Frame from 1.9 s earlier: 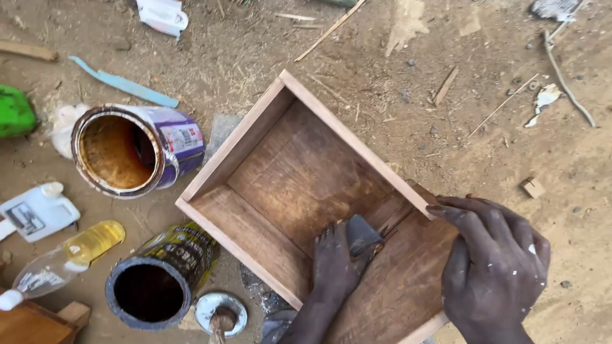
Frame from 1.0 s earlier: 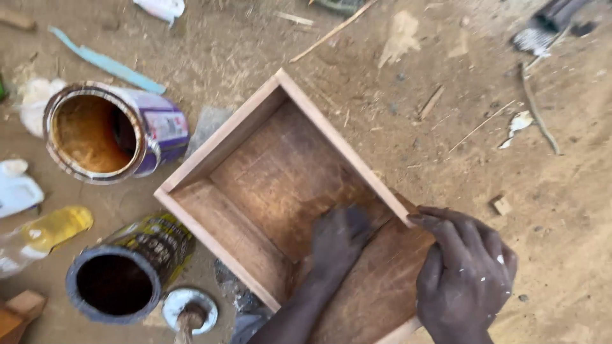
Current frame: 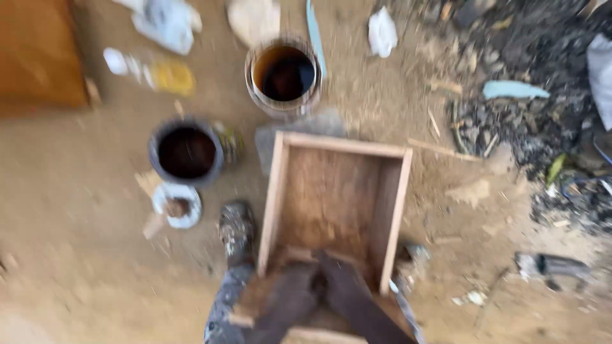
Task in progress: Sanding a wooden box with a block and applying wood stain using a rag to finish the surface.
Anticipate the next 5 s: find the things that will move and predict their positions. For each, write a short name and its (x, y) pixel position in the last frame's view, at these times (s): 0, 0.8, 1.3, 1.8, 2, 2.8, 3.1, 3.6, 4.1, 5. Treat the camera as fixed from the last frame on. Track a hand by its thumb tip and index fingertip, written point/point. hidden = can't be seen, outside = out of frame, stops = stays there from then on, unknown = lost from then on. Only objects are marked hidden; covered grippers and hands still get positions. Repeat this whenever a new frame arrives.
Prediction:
wooden drawer box with grooved front: (330, 229) (304, 215) (310, 217) (313, 222) (314, 220) (332, 216) (336, 210) (344, 202) (344, 204) (338, 206)
dark grey sanding block: (318, 279) (293, 249) (296, 246) (316, 245) (289, 244) (331, 182) (335, 168) (365, 198) (359, 212) (343, 170)
left hand: (322, 284)/(327, 281) (246, 287)/(250, 274) (247, 285)/(254, 271) (247, 289)/(255, 276) (248, 284)/(256, 273) (325, 195)/(341, 171) (357, 173)/(333, 159) (364, 218)/(371, 193) (363, 232)/(374, 212) (355, 182)/(350, 161)
right hand: (319, 253)/(319, 261) (286, 258)/(293, 240) (291, 257)/(297, 237) (309, 257)/(318, 235) (279, 259)/(292, 237) (367, 196)/(364, 187) (392, 184)/(415, 158) (394, 182)/(417, 161) (396, 188)/(419, 164) (395, 188)/(414, 161)

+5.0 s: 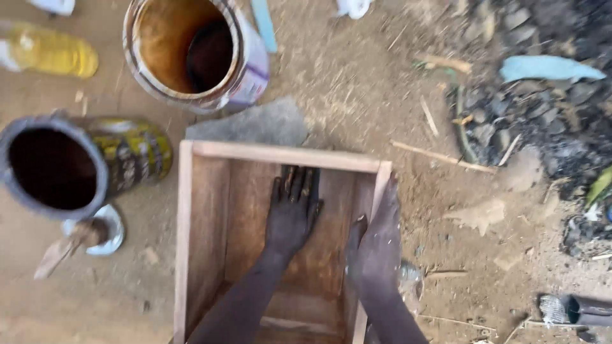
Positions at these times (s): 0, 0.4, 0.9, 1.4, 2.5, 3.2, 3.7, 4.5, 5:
wooden drawer box with grooved front: (277, 248) (282, 248) (287, 236) (286, 240) hidden (311, 328) (348, 260) stops
dark grey sanding block: (302, 183) (282, 223) (252, 185) (246, 213) (278, 319) (289, 242) (293, 225) (293, 218) (321, 249)
left hand: (320, 200)/(313, 171) (302, 229)/(300, 198) (275, 197)/(263, 169) (279, 222)/(261, 193) (254, 343)/(268, 315) (287, 258)/(281, 242) (327, 245)/(296, 213) (331, 234)/(305, 201) (351, 270)/(332, 231)
right hand: (366, 220)/(395, 181) (365, 221)/(387, 194) stops

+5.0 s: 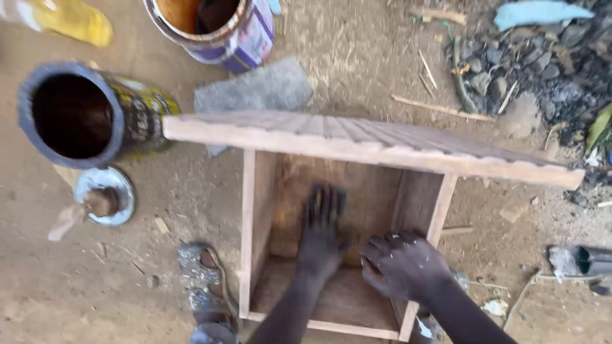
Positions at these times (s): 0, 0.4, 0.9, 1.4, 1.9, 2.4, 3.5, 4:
wooden drawer box with grooved front: (352, 212) (350, 208) (340, 207) (343, 211) (345, 208) (343, 210) (363, 209) (330, 217)
dark grey sanding block: (328, 202) (348, 212) (367, 186) (335, 183) (321, 189) (296, 171) (142, 261) (134, 224)
left hand: (358, 222)/(338, 182) (357, 241)/(361, 199) (362, 210)/(377, 191) (341, 193)/(334, 174) (325, 203)/(316, 180) (312, 180)/(296, 164) (131, 263)/(131, 251) (129, 233)/(129, 223)
right hand: (362, 265)/(365, 248) (361, 257)/(367, 253) (358, 259)/(364, 252) (361, 256)/(368, 251) (362, 256)/(367, 252) (364, 252)/(373, 258) (309, 311)/(324, 282) (146, 341)/(153, 332)

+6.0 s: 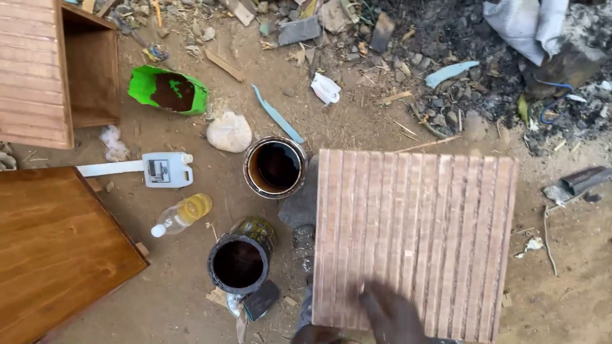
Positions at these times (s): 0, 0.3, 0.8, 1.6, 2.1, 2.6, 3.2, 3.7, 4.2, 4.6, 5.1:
brown stain-soaked rag: hidden hidden hidden hidden hidden (276, 186) (334, 248) (347, 154) (321, 323) (330, 179) (318, 337)
left hand: (278, 328)/(272, 334) (277, 219)/(275, 207) (288, 170)/(287, 161) (285, 170)/(283, 169) (284, 168)/(282, 173) (282, 185)/(267, 173) (334, 266)/(335, 244) (335, 166)/(344, 157) (322, 334)/(323, 310) (330, 196)/(332, 176) outside/(329, 334)
right hand: (364, 287)/(355, 278) (290, 204)/(285, 178) (279, 217)/(292, 195) (260, 223)/(262, 204) (271, 253)/(267, 233) (369, 204)/(376, 174) stops

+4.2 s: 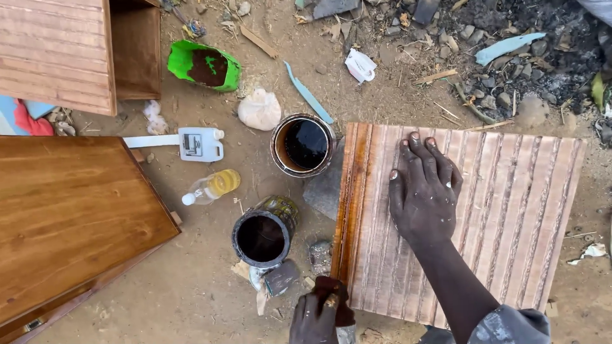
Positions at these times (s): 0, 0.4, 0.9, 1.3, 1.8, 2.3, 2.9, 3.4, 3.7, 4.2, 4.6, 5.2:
brown stain-soaked rag: (333, 296) (352, 147) (330, 311) (355, 226) (367, 166) (365, 135) (361, 304) (393, 119) (381, 240) (389, 214) (412, 146) (401, 218)
left hand: (333, 308)/(336, 284) (352, 166)/(354, 143) (328, 333)/(341, 309) (361, 235)/(365, 221) (360, 182)/(372, 166) (382, 158)/(369, 134) (365, 317)/(364, 290) (384, 123)/(390, 102) (362, 259)/(386, 232) (385, 224)/(397, 203) (404, 161)/(421, 139) (416, 232)/(410, 205)
right hand: (396, 173)/(403, 144) (396, 177)/(403, 146) (398, 175)/(404, 145) (398, 174)/(406, 145) (400, 173)/(404, 146) (402, 171)/(405, 145) (428, 166)/(434, 137) (430, 167)/(432, 138) (429, 166)/(432, 138) (441, 169)/(440, 139) (446, 174)/(447, 141) (474, 162)/(492, 129)

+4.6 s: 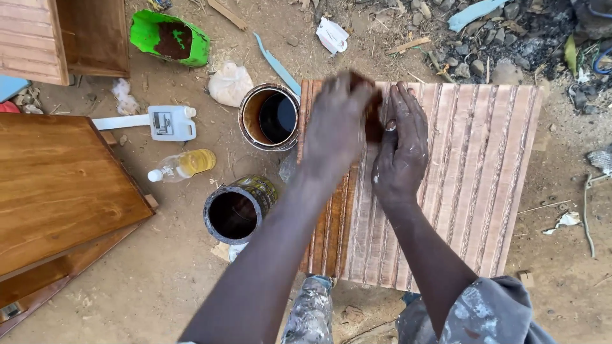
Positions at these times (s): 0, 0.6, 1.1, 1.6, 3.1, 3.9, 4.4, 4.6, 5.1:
brown stain-soaked rag: (366, 103) (360, 182) (378, 176) (406, 92) (393, 143) (380, 297) (432, 84) (407, 223) (432, 208)
left hand: (359, 119)/(374, 95) (376, 196)/(367, 167) (380, 195)/(381, 156) (396, 111)/(397, 82) (413, 160)/(403, 126) (378, 304)/(379, 292) (416, 98)/(427, 61) (394, 237)/(405, 204) (422, 212)/(433, 193)
right hand: (395, 127)/(395, 91) (425, 114)/(443, 79) (435, 113)/(438, 85) (433, 116)/(434, 88) (444, 124)/(469, 79) (456, 120)/(470, 81) (485, 119)/(494, 86) (482, 119)/(496, 82) (507, 117)/(528, 81)

